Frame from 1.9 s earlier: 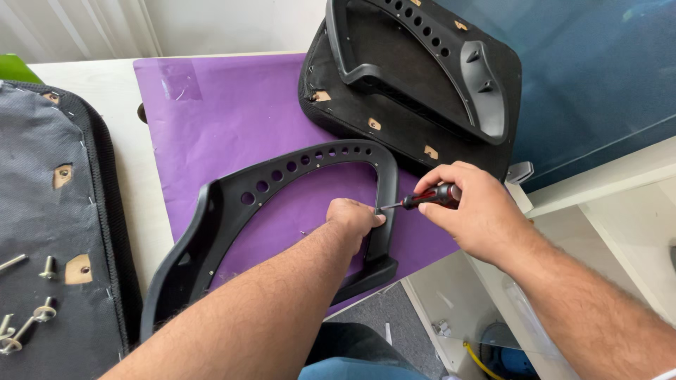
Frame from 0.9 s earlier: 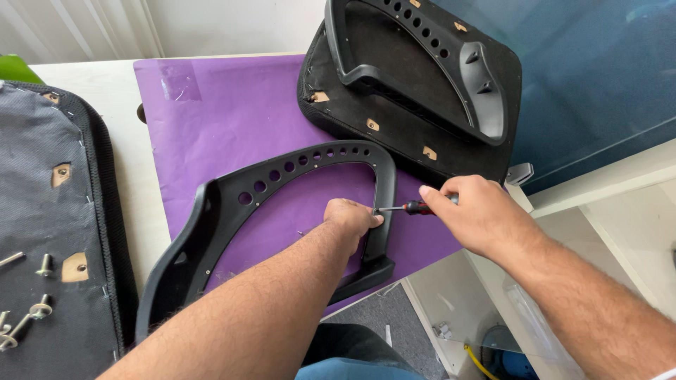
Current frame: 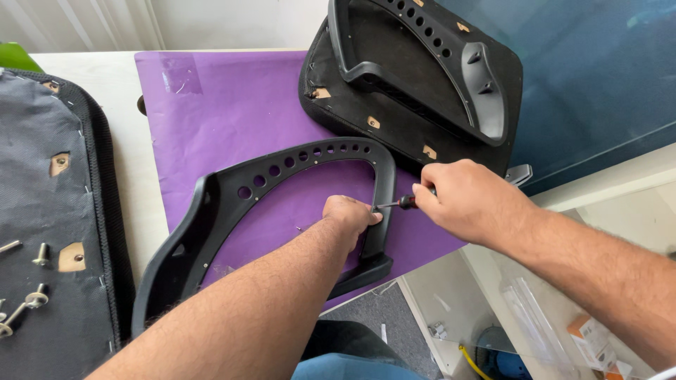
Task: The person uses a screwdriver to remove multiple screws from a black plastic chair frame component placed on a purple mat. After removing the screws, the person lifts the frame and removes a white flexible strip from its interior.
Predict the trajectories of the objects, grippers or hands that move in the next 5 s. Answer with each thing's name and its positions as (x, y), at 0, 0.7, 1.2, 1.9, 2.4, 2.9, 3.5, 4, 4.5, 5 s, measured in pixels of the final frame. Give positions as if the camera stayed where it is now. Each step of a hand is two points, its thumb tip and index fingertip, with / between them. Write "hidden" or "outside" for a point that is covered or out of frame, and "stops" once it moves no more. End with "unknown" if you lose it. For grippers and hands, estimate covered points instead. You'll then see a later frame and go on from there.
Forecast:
red and black screwdriver: (409, 202) (406, 196) (407, 209) (412, 207) (453, 218) (460, 228) (460, 203) (459, 167) (438, 162) (425, 163)
left hand: (380, 214)/(375, 212) (380, 214)/(374, 212) (380, 216)/(374, 213) (379, 218)/(374, 212) (375, 205)/(369, 210) (335, 202)/(337, 205) (271, 193)/(274, 207) (365, 165)/(368, 170) stops
right hand: (413, 190)/(428, 197) (414, 186)/(417, 176) (398, 219)/(406, 195) (417, 202)/(419, 200) (466, 209)/(467, 216) (477, 222)/(473, 226) (477, 205)/(470, 202) (464, 169)/(459, 162) (444, 169)/(443, 159) (430, 174)/(428, 163)

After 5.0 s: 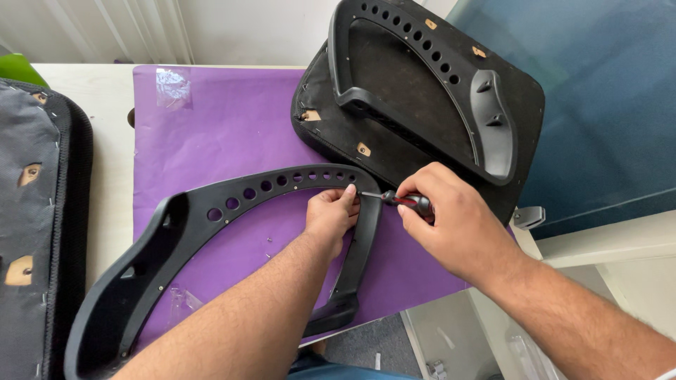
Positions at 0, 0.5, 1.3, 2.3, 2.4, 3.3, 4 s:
red and black screwdriver: (399, 199) (392, 181) (383, 184) (380, 176) (381, 173) (369, 182) (374, 170)
right hand: (403, 213)/(404, 200) (395, 182)/(409, 179) (390, 198)/(390, 183) (382, 188)/(395, 172) (375, 180)/(408, 174) (378, 174)/(419, 187) (378, 168)/(387, 155)

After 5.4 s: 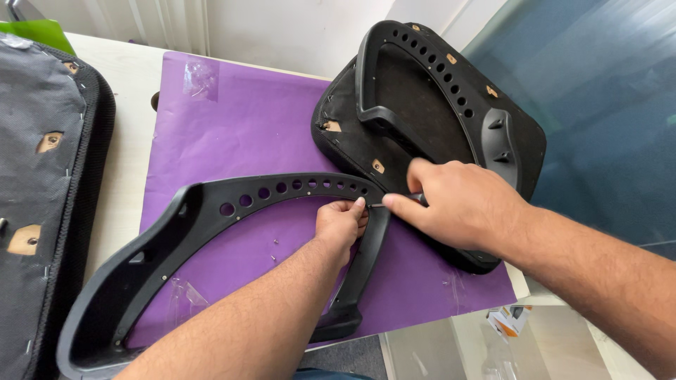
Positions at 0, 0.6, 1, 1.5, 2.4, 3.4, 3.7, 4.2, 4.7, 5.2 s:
red and black screwdriver: (387, 204) (403, 198) (405, 199) (407, 192) (401, 203) (407, 200) (412, 200) (436, 200) (440, 209) (444, 215)
left hand: (362, 199)/(367, 208) (362, 197)/(367, 206) (362, 199)/(367, 207) (362, 199)/(369, 207) (362, 199)/(368, 208) (361, 200)/(367, 208) (361, 200)/(367, 208) (369, 212)/(352, 207) (374, 217)/(366, 214) (373, 208)/(366, 209)
right hand: (398, 204)/(428, 197) (399, 207)/(420, 192) (407, 211)/(400, 194) (407, 201)/(412, 190) (406, 204)/(422, 204) (414, 196)/(427, 194) (417, 212)/(415, 199) (442, 209)/(440, 198) (450, 217)/(446, 206) (452, 222)/(448, 210)

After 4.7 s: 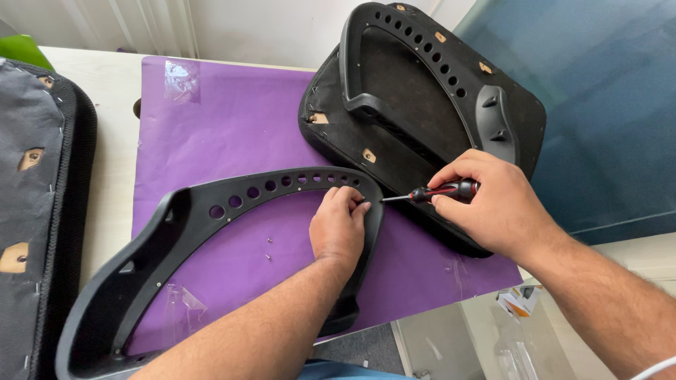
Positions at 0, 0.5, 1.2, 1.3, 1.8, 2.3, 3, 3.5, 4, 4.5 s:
red and black screwdriver: (429, 193) (433, 199) (429, 205) (426, 207) (393, 203) (370, 185) (358, 185) (344, 183) (336, 176) (328, 178)
left hand: (367, 207)/(359, 204) (366, 198)/(358, 199) (271, 253)/(266, 228) (271, 252)/(258, 227) (275, 203)/(291, 209) (284, 184)/(304, 188) stops
right hand: (440, 201)/(436, 189) (442, 206)/(438, 194) (435, 211)/(434, 199) (433, 213)/(432, 201) (398, 211)/(397, 199) (372, 189)/(374, 180) (363, 191)/(364, 180) (343, 195)/(347, 176) (344, 164)/(369, 161) (331, 191)/(343, 174)

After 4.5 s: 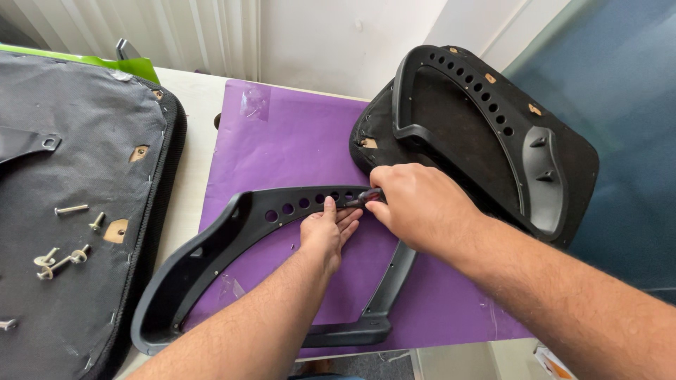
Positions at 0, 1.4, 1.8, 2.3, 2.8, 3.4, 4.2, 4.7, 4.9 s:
red and black screwdriver: (370, 196) (374, 198) (372, 198) (376, 198) (373, 198) (355, 194) stops
right hand: (371, 208)/(383, 194) (368, 215)/(380, 192) (378, 203)/(394, 198) (380, 188)/(382, 195) (383, 195)/(376, 205) (362, 189)/(365, 195) (351, 193)/(355, 188) (371, 215)/(352, 207) (352, 221)/(347, 194)

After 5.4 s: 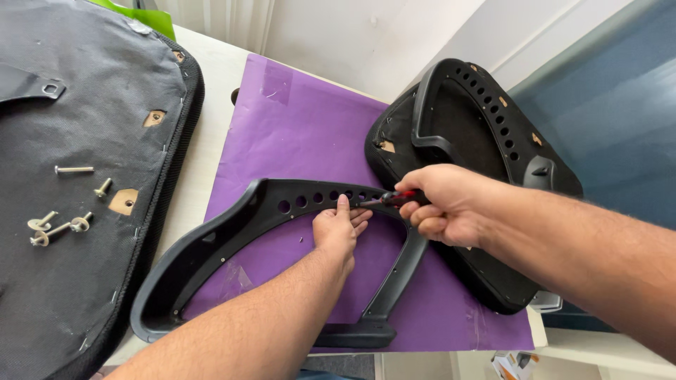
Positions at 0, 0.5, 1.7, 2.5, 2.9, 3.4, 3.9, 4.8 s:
red and black screwdriver: (391, 198) (383, 204) (373, 208) (384, 207) (381, 206) (366, 206) (387, 205) (392, 202)
right hand: (401, 186)/(403, 201) (391, 215)/(385, 203) (389, 220)/(391, 217) (389, 222)/(408, 217) (397, 201)/(418, 201) (377, 219)/(378, 211) (404, 212)/(397, 210) (405, 195)/(427, 199)

